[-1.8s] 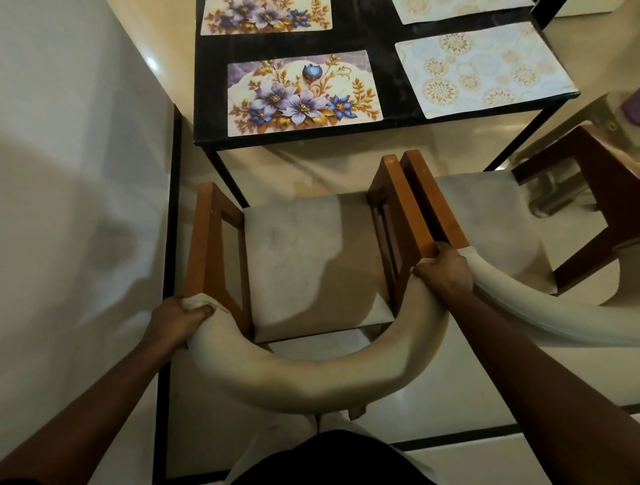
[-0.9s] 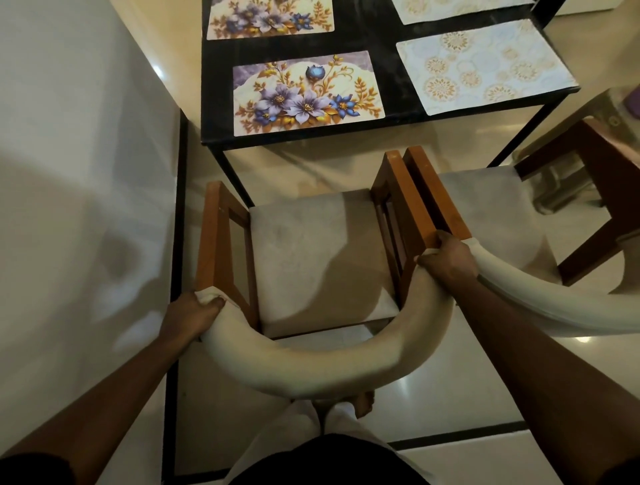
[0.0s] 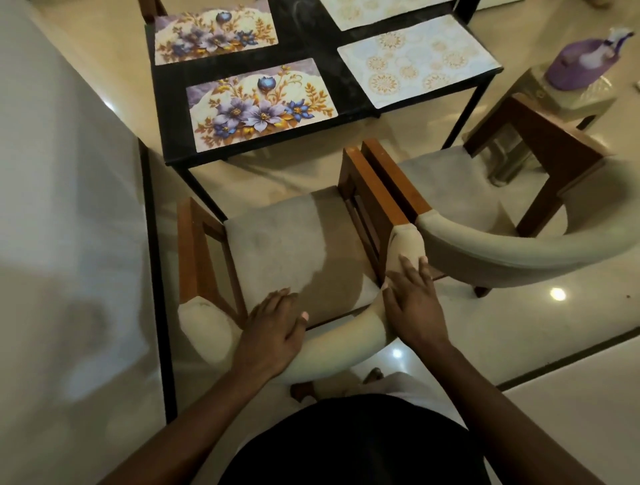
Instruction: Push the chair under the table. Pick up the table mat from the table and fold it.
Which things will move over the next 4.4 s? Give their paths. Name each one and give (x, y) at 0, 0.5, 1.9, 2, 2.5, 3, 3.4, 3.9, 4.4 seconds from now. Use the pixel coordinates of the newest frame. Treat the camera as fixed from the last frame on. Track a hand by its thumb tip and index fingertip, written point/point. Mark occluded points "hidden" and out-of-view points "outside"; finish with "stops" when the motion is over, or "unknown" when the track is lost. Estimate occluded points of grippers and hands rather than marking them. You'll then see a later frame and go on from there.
left hand: (304, 312)/(298, 293) (419, 275)/(406, 256) outside outside outside outside (612, 12)/(587, 18) outside outside
right hand: (387, 286)/(385, 275) (474, 255)/(465, 248) outside outside outside outside outside outside outside

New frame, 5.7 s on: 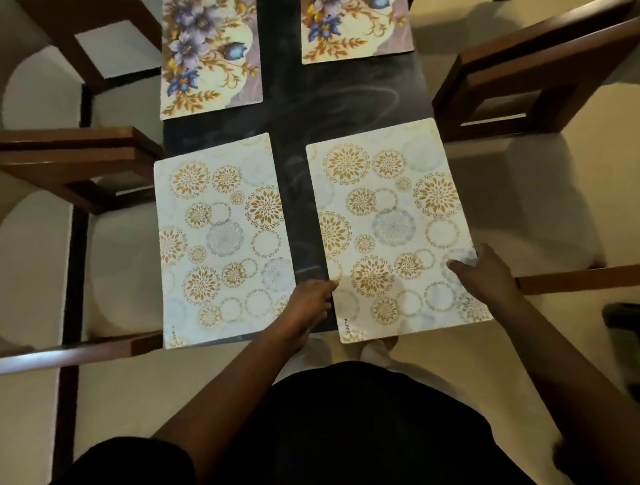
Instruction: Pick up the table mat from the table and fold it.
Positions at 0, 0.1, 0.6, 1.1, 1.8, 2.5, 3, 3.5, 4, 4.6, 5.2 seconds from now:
white placemat with gold circles: (394, 228) (393, 227) (381, 219) (262, 231) (257, 238) (243, 260) stops
purple floral placemat: (356, 25) (356, 25) (356, 25) (356, 25) (356, 25) (356, 25) outside (354, 4) (336, 10) (242, 162) (237, 234)
left hand: (337, 283)/(339, 291) (340, 281)/(346, 289) (315, 290)/(318, 280) (173, 308)/(171, 296) (160, 302)/(157, 297) (244, 164)/(243, 159) (308, 45)/(294, 43) (306, 44)/(306, 49) (286, 53)/(282, 45) (180, 251)/(175, 241) (171, 334)/(167, 323)
right hand: (447, 261)/(463, 249) (451, 259)/(460, 248) (461, 243)/(457, 230) (310, 255)/(312, 242) (290, 264)/(299, 250) (360, 158)/(369, 147) (408, 45)/(425, 36) (407, 24)/(420, 15) (395, 44)/(395, 33) (301, 215)/(301, 201) (286, 293)/(284, 280)

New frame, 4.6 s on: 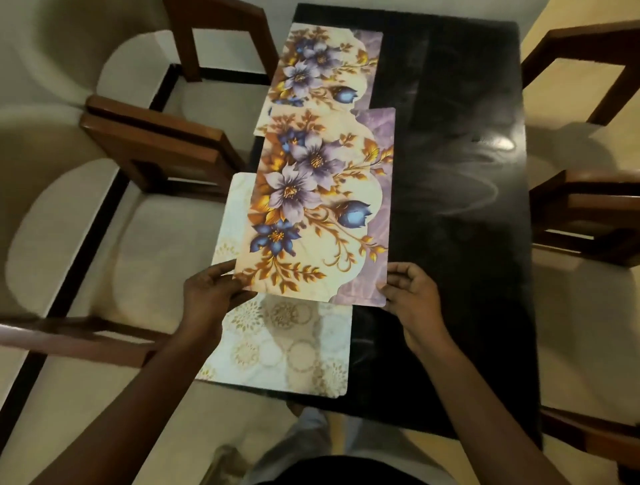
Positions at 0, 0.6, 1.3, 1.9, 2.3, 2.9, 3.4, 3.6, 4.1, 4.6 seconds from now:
purple floral placemat: (320, 200) (287, 265) (280, 279) (280, 279) (280, 279) (280, 279) (280, 279) (280, 279) hidden hidden
purple floral placemat: (325, 72) (325, 72) (325, 72) (321, 87) (320, 89) (309, 99) (287, 200) (290, 235) (286, 266) (284, 253)
left hand: (243, 280)/(239, 265) (200, 362)/(197, 347) (223, 243)/(212, 231) (266, 122)/(263, 132) (267, 110)/(260, 112) (242, 137)/(240, 127) (204, 270)/(203, 255) (199, 317)/(197, 298) (202, 361)/(192, 346) (182, 417)/(176, 398)
right hand: (380, 286)/(384, 271) (335, 361)/(338, 347) (359, 264)/(361, 265) (361, 136)/(379, 126) (356, 139)/(373, 129) (359, 132)/(359, 127) (338, 265)/(343, 244) (335, 312)/(343, 288) (327, 345)/(335, 326) (300, 393)/(299, 375)

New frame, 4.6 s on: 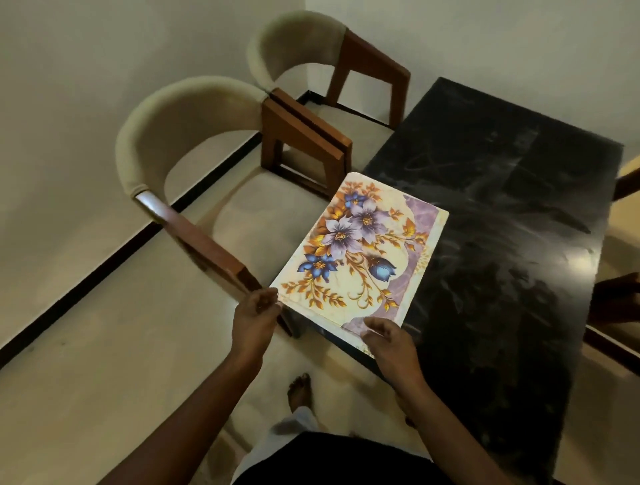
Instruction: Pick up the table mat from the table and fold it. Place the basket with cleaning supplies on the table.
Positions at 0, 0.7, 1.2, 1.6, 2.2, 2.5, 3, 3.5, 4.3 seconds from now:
purple plastic basket: hidden outside outside outside outside outside outside (377, 454) (495, 345)
white spray bottle with blue nozzle: hidden outside outside outside outside outside outside (340, 465) (462, 340)
checkered cloth: hidden outside outside outside outside outside outside (393, 451) (501, 356)
left hand: (277, 305)/(276, 293) outside outside outside outside outside outside outside/(321, 470) (443, 341)/(455, 326)
right hand: (365, 328)/(365, 319) (271, 456)/(264, 438) outside outside outside outside outside (464, 467)/(453, 438) (575, 366)/(570, 352)

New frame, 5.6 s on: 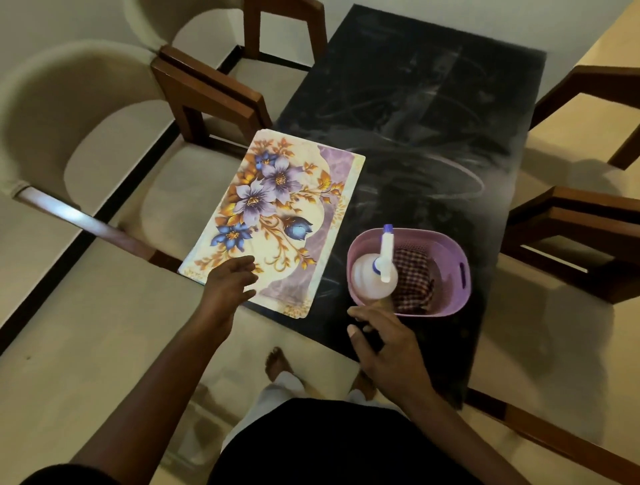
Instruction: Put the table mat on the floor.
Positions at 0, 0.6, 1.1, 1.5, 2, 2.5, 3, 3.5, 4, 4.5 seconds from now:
purple floral placemat: (275, 218) (284, 221) (282, 220) (280, 213) (265, 229) (209, 289) (111, 432) outside outside outside
left hand: (253, 279)/(254, 263) (191, 252)/(195, 250) (188, 256)/(190, 254) (185, 250)/(181, 252) (163, 282)/(164, 265) (135, 416)/(121, 394) outside outside outside outside
right hand: (352, 328)/(349, 310) (297, 301)/(313, 294) (287, 289)/(291, 286) (277, 287)/(289, 272) (282, 312)/(290, 293) (275, 366)/(272, 344) (210, 476)/(202, 453) outside outside outside

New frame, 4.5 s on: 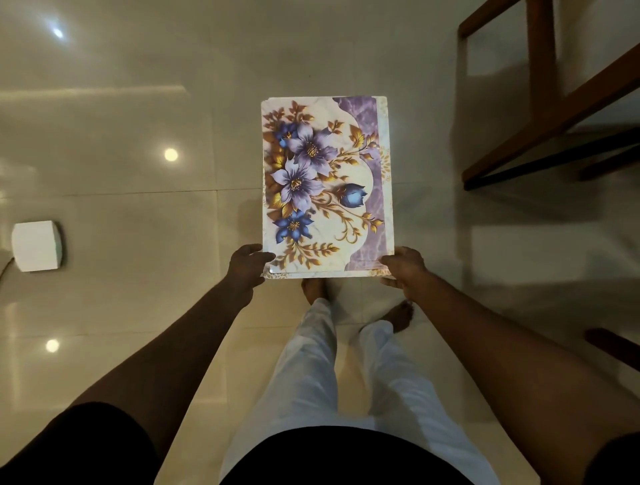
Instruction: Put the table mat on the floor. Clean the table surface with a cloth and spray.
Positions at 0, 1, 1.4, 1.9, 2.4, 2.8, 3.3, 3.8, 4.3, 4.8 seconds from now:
purple floral placemat: (326, 186) (341, 182) (341, 182) (341, 182) hidden hidden hidden hidden hidden hidden
left hand: (274, 258)/(267, 250) (491, 275)/(504, 259) outside outside outside outside outside outside outside outside
right hand: (377, 259)/(383, 254) (575, 315)/(560, 295) outside outside outside outside outside outside outside outside

